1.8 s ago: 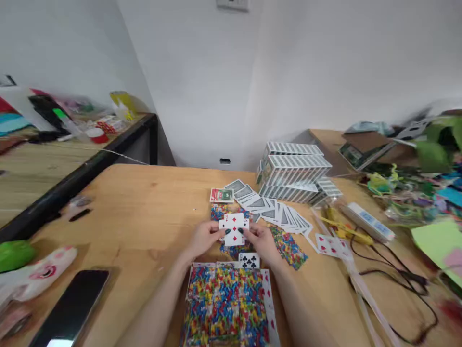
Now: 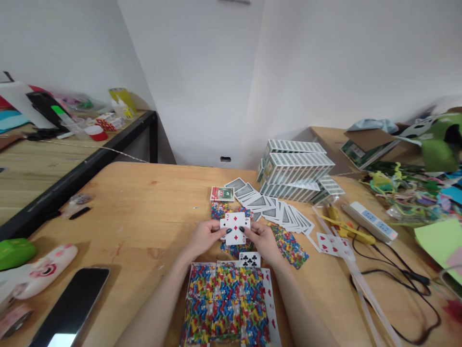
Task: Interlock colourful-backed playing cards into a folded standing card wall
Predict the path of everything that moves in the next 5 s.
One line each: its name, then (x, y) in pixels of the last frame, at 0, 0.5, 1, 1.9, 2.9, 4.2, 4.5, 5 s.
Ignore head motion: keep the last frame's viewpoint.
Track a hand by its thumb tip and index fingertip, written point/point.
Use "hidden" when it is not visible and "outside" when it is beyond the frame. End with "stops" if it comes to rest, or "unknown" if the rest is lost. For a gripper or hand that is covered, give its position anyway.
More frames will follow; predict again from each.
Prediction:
left hand: (231, 231)/(231, 231) (231, 233)/(231, 230) (223, 228)/(227, 224) (230, 227)/(228, 230) (229, 231)/(228, 233) (226, 229)/(222, 232) (228, 228)/(221, 232) (226, 226)/(226, 227)
right hand: (245, 229)/(238, 226) (243, 230)/(237, 227) (245, 229)/(241, 232) (241, 232)/(246, 240) (241, 232)/(240, 233) (240, 234)/(240, 239) (238, 235)/(244, 244) (240, 233)/(239, 237)

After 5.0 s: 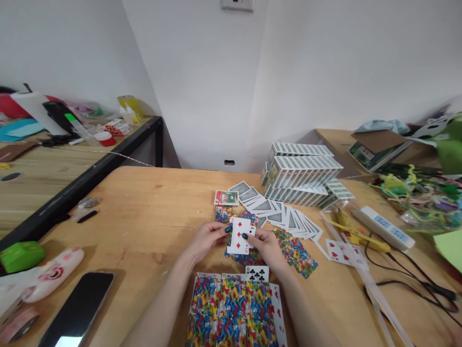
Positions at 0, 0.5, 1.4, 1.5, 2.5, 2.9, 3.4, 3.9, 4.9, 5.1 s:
crossed pair of playing cards with three of diamonds on top: (240, 236) (237, 238) (240, 235) (241, 238) (239, 254) (238, 254) (239, 246) (241, 256) stops
left hand: (231, 231)/(230, 231) (234, 233)/(226, 237) (234, 236)/(225, 241) (235, 238)/(226, 243) (235, 240)/(232, 248) (236, 240)/(232, 249) (237, 236)/(235, 243) (233, 245)/(231, 255) (237, 245)/(236, 255) (233, 251)/(232, 262)

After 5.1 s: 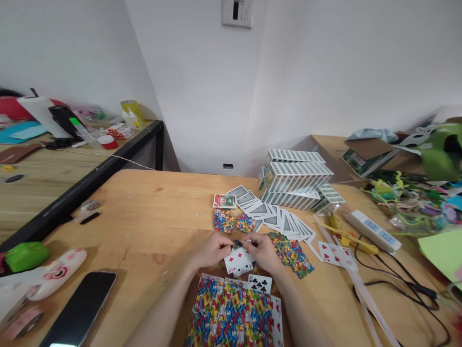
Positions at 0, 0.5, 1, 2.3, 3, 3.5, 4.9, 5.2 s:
crossed pair of playing cards with three of diamonds on top: (239, 258) (240, 257) (241, 255) (235, 252) (234, 256) (234, 249) (238, 254) (237, 252)
left hand: (230, 252)/(229, 263) (235, 245)/(229, 256) (234, 247)/(239, 255) (228, 241)/(233, 241) (229, 239)/(224, 248) (226, 234)/(222, 243) (229, 244)/(233, 250) (228, 243)/(235, 242)

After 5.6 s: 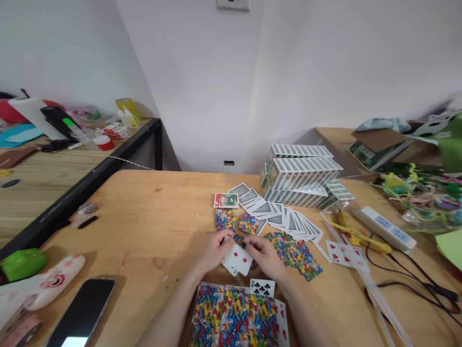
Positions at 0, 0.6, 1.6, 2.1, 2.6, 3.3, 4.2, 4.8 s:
crossed pair of playing cards with three of diamonds on top: (236, 257) (237, 262) (240, 242) (240, 241) (241, 238) (243, 241) stops
left hand: (235, 241)/(237, 243) (234, 241)/(233, 249) (236, 240)/(236, 232) (236, 236)/(232, 240) (234, 236)/(230, 241) (236, 240)/(237, 242) (238, 242)/(234, 251) (236, 237)/(238, 241)
right hand: (244, 245)/(246, 253) (246, 251)/(241, 255) (248, 236)/(246, 235) (249, 238)/(251, 249) (250, 237)/(252, 248) (250, 238)/(257, 251) (248, 241)/(260, 257) (250, 242)/(259, 258)

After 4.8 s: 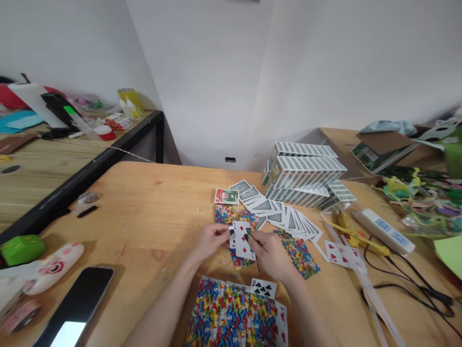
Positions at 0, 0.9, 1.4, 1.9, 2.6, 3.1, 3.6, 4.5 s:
left hand: (236, 233)/(237, 236) (235, 231)/(237, 229) (238, 230)/(240, 231) (236, 228)/(235, 233) (237, 234)/(238, 237) (236, 237)/(237, 241) (239, 236)/(239, 242) (237, 242)/(235, 252)
right hand: (249, 238)/(258, 254) (251, 239)/(252, 248) (248, 258)/(240, 239) (246, 249)/(246, 254) (250, 242)/(251, 249) (248, 257)/(241, 244) (252, 244)/(251, 248) (254, 243)/(254, 255)

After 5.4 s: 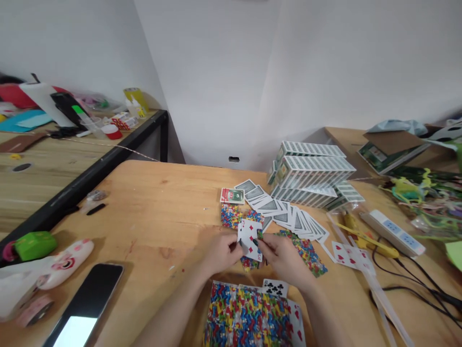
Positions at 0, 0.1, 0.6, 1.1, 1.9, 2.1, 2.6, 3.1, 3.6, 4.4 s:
crossed pair of playing cards with three of diamonds on top: (250, 240) (249, 239) (250, 235) (249, 234) (249, 239) (249, 239) (245, 240) (248, 233) (243, 241) (246, 250)
left hand: (239, 246)/(241, 255) (240, 245)/(242, 253) (237, 240)/(237, 246) (239, 239)/(239, 247) (244, 236)/(245, 236) (245, 234)/(242, 235) (241, 228)/(236, 237) (243, 231)/(242, 233) (243, 235)/(240, 237) (243, 239)/(241, 245)
right hand: (259, 242)/(265, 259) (257, 243)/(261, 259) (255, 242)/(257, 256) (248, 245)/(253, 259) (250, 240)/(255, 251) (250, 240)/(255, 250) (244, 242)/(255, 256) (252, 235)/(255, 243) (253, 234)/(253, 239) (254, 242)/(245, 242)

